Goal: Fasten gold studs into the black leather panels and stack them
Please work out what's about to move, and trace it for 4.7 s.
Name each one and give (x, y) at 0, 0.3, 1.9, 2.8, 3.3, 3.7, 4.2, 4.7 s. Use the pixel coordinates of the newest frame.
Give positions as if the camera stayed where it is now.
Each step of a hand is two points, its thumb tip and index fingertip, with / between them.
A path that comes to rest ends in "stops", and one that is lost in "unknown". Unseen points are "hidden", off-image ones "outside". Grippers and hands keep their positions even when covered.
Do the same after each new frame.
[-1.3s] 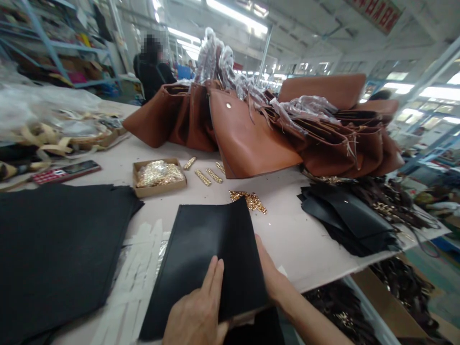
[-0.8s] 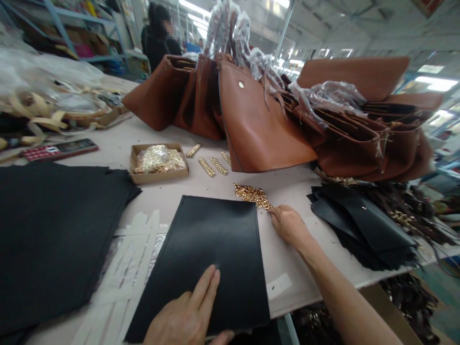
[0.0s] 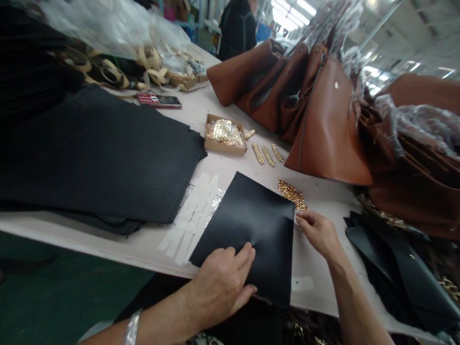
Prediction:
black leather panel: (253, 233) (251, 227) (254, 234) (458, 265) (378, 244) stops
gold stud: (296, 216) (251, 246) (260, 253) outside hidden hidden hidden hidden
gold stud screw back: hidden hidden hidden hidden (231, 278) (217, 273) (203, 262) (159, 271)
left hand: (252, 288)/(255, 253) (254, 289)/(254, 255) (242, 285)/(259, 274) (359, 230)/(349, 220) (223, 237)/(245, 235) (205, 243)/(230, 230) (201, 257)/(218, 253) (151, 257)/(166, 272)
right hand: (298, 218)/(295, 217) (257, 247)/(251, 252) (325, 298)/(321, 285) outside (351, 267)/(351, 255) (218, 283)/(215, 270) (205, 273)/(200, 264) (164, 261)/(167, 273)

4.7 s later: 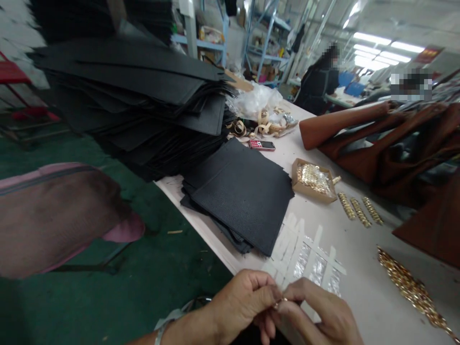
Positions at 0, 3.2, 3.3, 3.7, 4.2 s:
black leather panel: (243, 192) hidden (326, 292) (328, 291) (323, 282)
gold stud: hidden (451, 323) (447, 322) (373, 320) (330, 313)
right hand: (283, 294)/(283, 308) outside/(448, 327) outside/(451, 331) (381, 322)/(371, 319) (336, 312)/(332, 320)

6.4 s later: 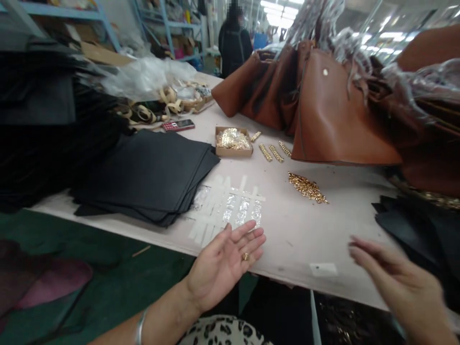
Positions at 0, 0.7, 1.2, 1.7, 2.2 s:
black leather panel: (147, 171) (147, 171) (147, 171) (145, 174) (168, 216)
gold stud screw back: (245, 257) (225, 250) hidden hidden hidden
left hand: (231, 221)/(256, 221) (216, 227)/(233, 218) (204, 225)/(217, 216) (136, 233)/(149, 225) (160, 241)/(159, 262)
right hand: (333, 255)/(332, 245) (234, 256)/(228, 254) (215, 245)/(214, 252) (161, 185)/(160, 188) (194, 231)/(188, 237)

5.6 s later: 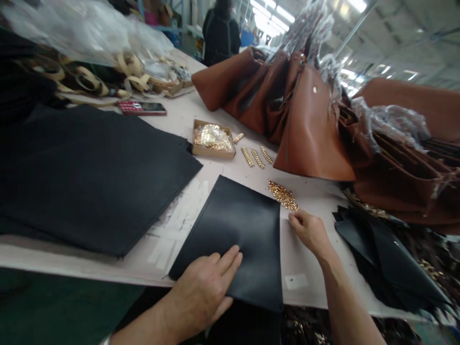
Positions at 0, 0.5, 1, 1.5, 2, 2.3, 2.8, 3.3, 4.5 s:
gold stud: (290, 216) (250, 245) (242, 249) (237, 254) stops
left hand: (222, 293)/(241, 259) (230, 300)/(240, 260) (232, 302)/(239, 260) (232, 300)/(238, 265) (232, 295)/(238, 265) (231, 292)/(238, 264) (230, 287)/(238, 265) (230, 288)/(238, 265) (229, 282)/(237, 265)
right hand: (290, 218)/(287, 222) (247, 243)/(250, 248) (241, 250)/(245, 252) (240, 252)/(238, 257) (241, 250)/(238, 255) (241, 250)/(239, 255) (240, 249)/(239, 256) stops

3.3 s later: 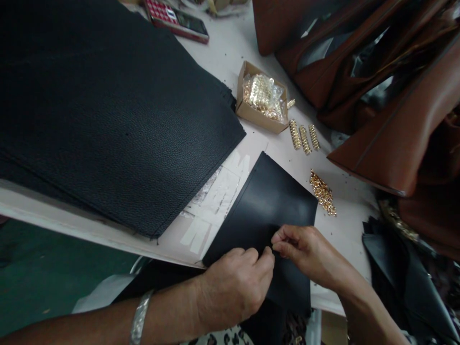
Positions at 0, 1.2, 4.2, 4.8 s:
black leather panel: (267, 225) (271, 229) (435, 288) (435, 288)
left hand: (265, 285)/(273, 261) (266, 279)/(272, 260) (276, 250)/(303, 252) (145, 266)/(204, 245)

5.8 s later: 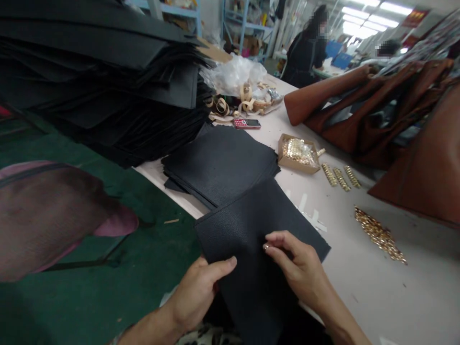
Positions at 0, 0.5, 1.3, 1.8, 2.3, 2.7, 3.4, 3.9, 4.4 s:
black leather panel: (260, 254) (267, 261) (360, 263) (319, 248) (311, 242) (313, 245) (305, 240) (303, 236) (302, 234)
gold stud: hidden hidden hidden hidden (389, 250) (385, 250) (311, 260) stops
gold stud screw back: (265, 246) (263, 263) hidden hidden hidden hidden hidden hidden hidden
left hand: (237, 256)/(244, 248) (248, 262)/(255, 260) (299, 277)/(338, 241) (309, 293)/(330, 267) (300, 289)/(317, 266) (297, 293)/(321, 268) (309, 304)/(318, 271) (309, 296)/(316, 270) (305, 285)/(314, 271)
right hand: (268, 248)/(264, 245) (267, 261)/(262, 265) unknown

